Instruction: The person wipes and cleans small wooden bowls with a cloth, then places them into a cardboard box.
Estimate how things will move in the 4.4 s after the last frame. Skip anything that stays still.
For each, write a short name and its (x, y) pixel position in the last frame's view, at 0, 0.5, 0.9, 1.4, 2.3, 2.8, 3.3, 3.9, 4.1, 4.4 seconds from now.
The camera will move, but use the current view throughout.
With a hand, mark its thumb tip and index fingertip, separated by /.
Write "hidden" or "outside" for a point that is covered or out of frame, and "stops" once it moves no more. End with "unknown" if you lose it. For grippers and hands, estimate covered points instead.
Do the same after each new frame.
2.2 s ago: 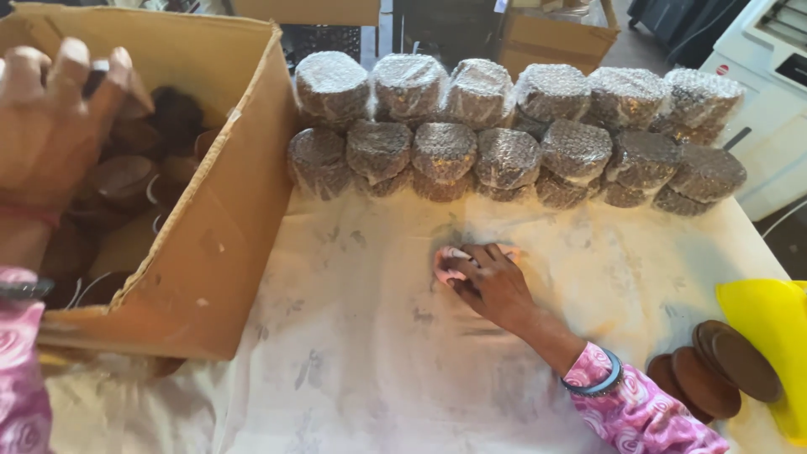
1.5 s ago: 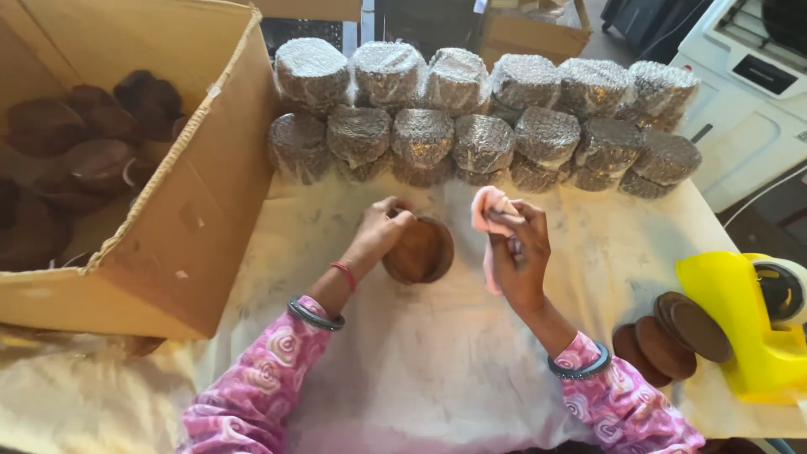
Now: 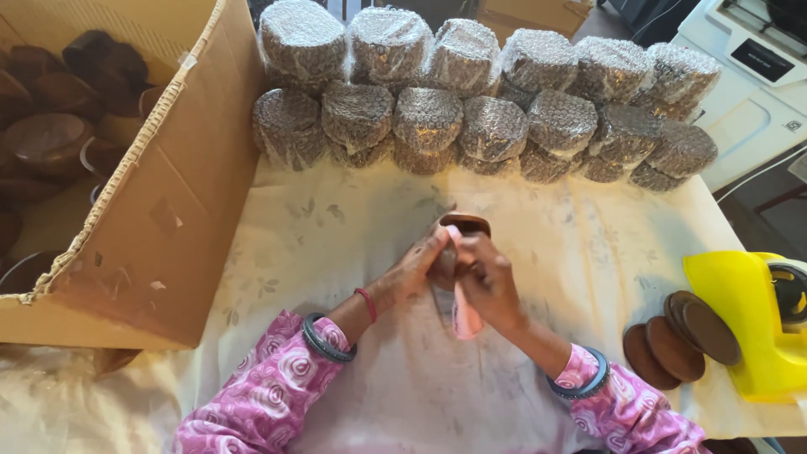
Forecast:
small brown wooden bowl: (459, 247) (448, 246) (451, 252) (435, 240) (434, 245) (443, 250) (445, 257) (452, 256) (451, 260) (444, 260)
pink cloth: (463, 293) (473, 317) (476, 297) (480, 273) (461, 254) (456, 293) (450, 287) (456, 272) (469, 255) (454, 239)
left hand: (442, 230)/(465, 221) (446, 241)/(457, 218) (453, 249)/(454, 208) (422, 219)/(453, 218) (424, 224)/(452, 220) (442, 245)/(451, 211) (438, 239)/(461, 223) (435, 239)/(469, 232) (453, 263)/(440, 206) (443, 250)/(447, 210)
right hand: (464, 263)/(459, 246) (456, 276)/(447, 261) (469, 269)/(461, 254) (484, 263)/(472, 256) (475, 254)/(475, 240) (468, 292)/(444, 269) (453, 285)/(447, 269) (464, 284)/(447, 264) (468, 283)/(462, 246) (461, 276)/(451, 258)

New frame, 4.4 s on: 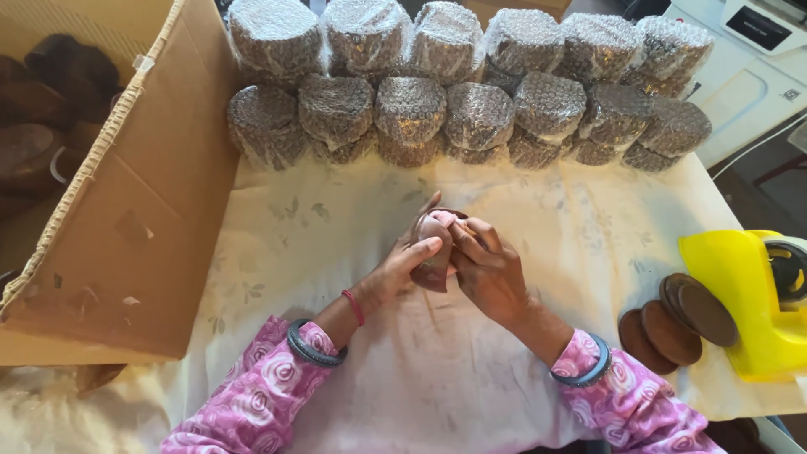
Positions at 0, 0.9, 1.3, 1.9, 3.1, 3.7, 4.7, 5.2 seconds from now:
pink cloth: (445, 227) (458, 252) (478, 245) (434, 275) (475, 288) (468, 231) (442, 288) (455, 300)
left hand: (434, 239)/(438, 197) (436, 247)/(428, 188) (439, 244)/(432, 190) (430, 227)/(445, 202) (435, 234)/(431, 189) (462, 286)/(454, 204) (432, 233)/(434, 190) (436, 233)/(435, 188)
right hand: (454, 265)/(443, 247) (451, 274)/(443, 235) (464, 254)/(459, 240) (451, 271)/(436, 252) (476, 264)/(464, 262) (471, 237)/(466, 223) (441, 273)/(429, 257) (466, 271)/(451, 260)

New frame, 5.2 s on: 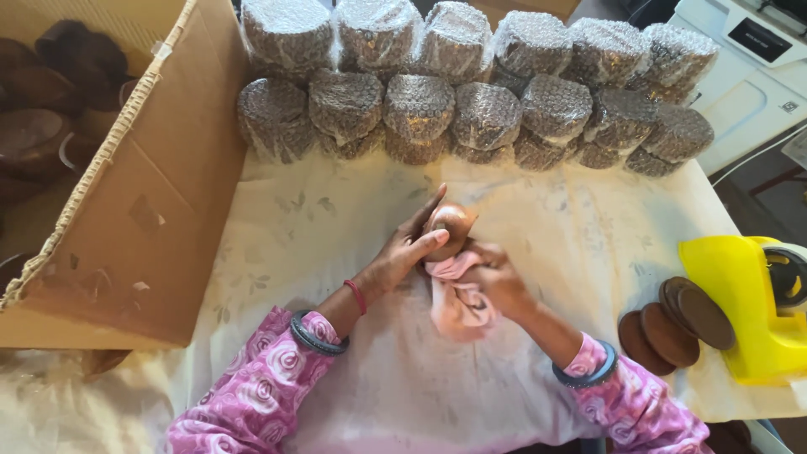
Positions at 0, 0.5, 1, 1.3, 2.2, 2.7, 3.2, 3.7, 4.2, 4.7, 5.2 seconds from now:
small brown wooden bowl: (448, 235) (444, 248) (447, 240) (449, 237) (435, 225) (444, 223) (429, 207) (426, 220) (436, 217) stops
pink cloth: (459, 298) (475, 237) (486, 224) (468, 244) (474, 267) (488, 248) (453, 256) (426, 206) (445, 176) (452, 192) (483, 190)
left hand: (442, 231)/(442, 187) (456, 257)/(450, 194) (442, 248)/(438, 182) (448, 242)/(441, 192) (413, 210)/(412, 191) (457, 250)/(452, 253) (419, 209)/(431, 200) (422, 214)/(433, 208) (423, 216)/(435, 213) (422, 223)/(435, 220) (434, 266)/(435, 243)
right hand: (471, 269)/(456, 259) (478, 259)/(471, 229) (482, 239)/(486, 204) (471, 254)/(462, 233) (477, 225)/(467, 217) (497, 215)/(489, 208) (452, 296)/(447, 244) (435, 237)/(438, 201) (437, 169)/(439, 176) (448, 193)/(453, 172) (488, 196)/(483, 188)

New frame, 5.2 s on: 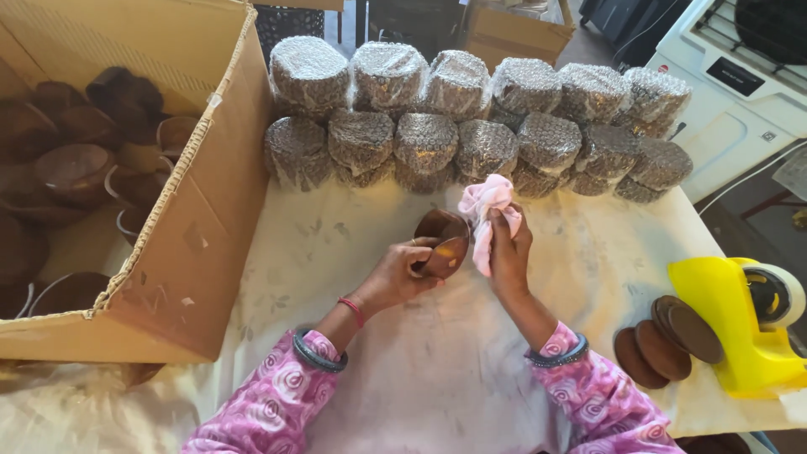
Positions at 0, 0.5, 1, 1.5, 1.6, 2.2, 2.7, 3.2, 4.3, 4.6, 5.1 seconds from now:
small brown wooden bowl: (441, 243) (444, 251) (447, 258) (456, 262) (455, 259) (445, 260) (427, 251) (436, 258) (428, 265) (443, 253) (432, 245)
pink cloth: (487, 212) (437, 238) (461, 228) (464, 233) (467, 227) (464, 226) (444, 246) (463, 221) (430, 248) (465, 231) (417, 261)
left hand: (442, 285)/(442, 262) (440, 289)/(440, 276) (432, 294)/(431, 290) (448, 305)/(448, 278) (455, 293)/(453, 267) (449, 303)/(454, 280) (442, 291)/(429, 278) (440, 292)/(449, 259) (438, 285)/(442, 264) (435, 291)/(430, 278) (436, 293)/(438, 261)
right hand: (491, 218)/(486, 211) (429, 265)/(434, 227) (463, 229)/(457, 223) (477, 231)/(464, 224) (475, 234)/(467, 224) (470, 225)/(462, 224) (439, 267)/(447, 235) (473, 228)/(470, 225) (448, 258)/(454, 231) (463, 224)/(456, 218) (425, 284)/(419, 255)

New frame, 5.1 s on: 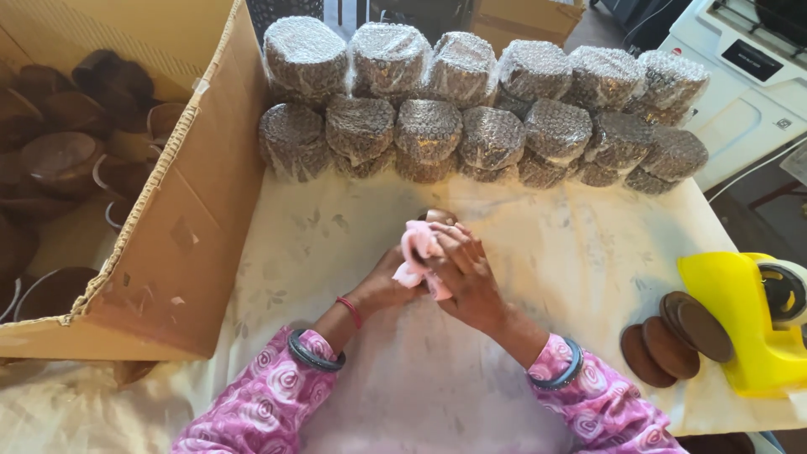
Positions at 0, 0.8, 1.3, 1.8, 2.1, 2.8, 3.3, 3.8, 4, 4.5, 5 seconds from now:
small brown wooden bowl: (435, 240) (422, 258) (438, 255) (419, 237) (408, 229) (418, 254) (446, 243) (445, 261) (448, 257) (423, 248) (421, 241)
pink cloth: (420, 257) (437, 243) (469, 222) (459, 217) (410, 244) (432, 235) (467, 213) (463, 222) (469, 227) (449, 237) (470, 239)
left hand: (439, 289)/(442, 257) (436, 292)/(437, 272) (450, 287)/(446, 256) (400, 220)/(416, 220) (380, 210)/(402, 209) (438, 269)/(442, 250) (435, 281)/(439, 272) (431, 286)/(444, 276) (449, 298)/(443, 257) (440, 291)/(433, 274) (407, 236)/(417, 211)
right hand: (428, 281)/(423, 251) (438, 273)/(435, 246) (466, 229)/(464, 219) (455, 230)/(458, 226) (414, 282)/(416, 237) (434, 266)/(439, 232) (466, 226)/(462, 217) (460, 233)/(461, 218) (466, 230)/(459, 224) (443, 254)/(448, 228) (467, 229)/(459, 218)

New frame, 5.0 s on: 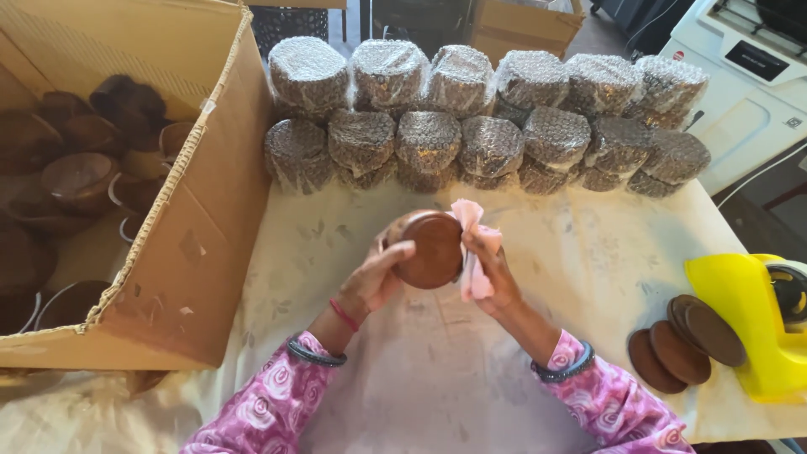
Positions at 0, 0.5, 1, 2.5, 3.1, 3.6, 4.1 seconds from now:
small brown wooden bowl: (426, 250) (432, 257) (432, 266) (426, 263) (439, 264) (433, 273) (430, 270)
pink cloth: (475, 247) (472, 236) (434, 261) (436, 286) (445, 269) (448, 259) (454, 261)
left hand: (412, 245)/(422, 220) (408, 229)/(445, 223) (413, 230)/(452, 235) (424, 244)/(440, 221) (423, 243)/(433, 215) (419, 240)/(450, 230) (421, 243)/(449, 238)
right hand: (473, 237)/(465, 226) (463, 241)/(471, 228) (440, 284)/(428, 262) (437, 279)/(433, 262) (447, 285)/(442, 263) (451, 283)/(442, 260) (448, 280)/(445, 268)

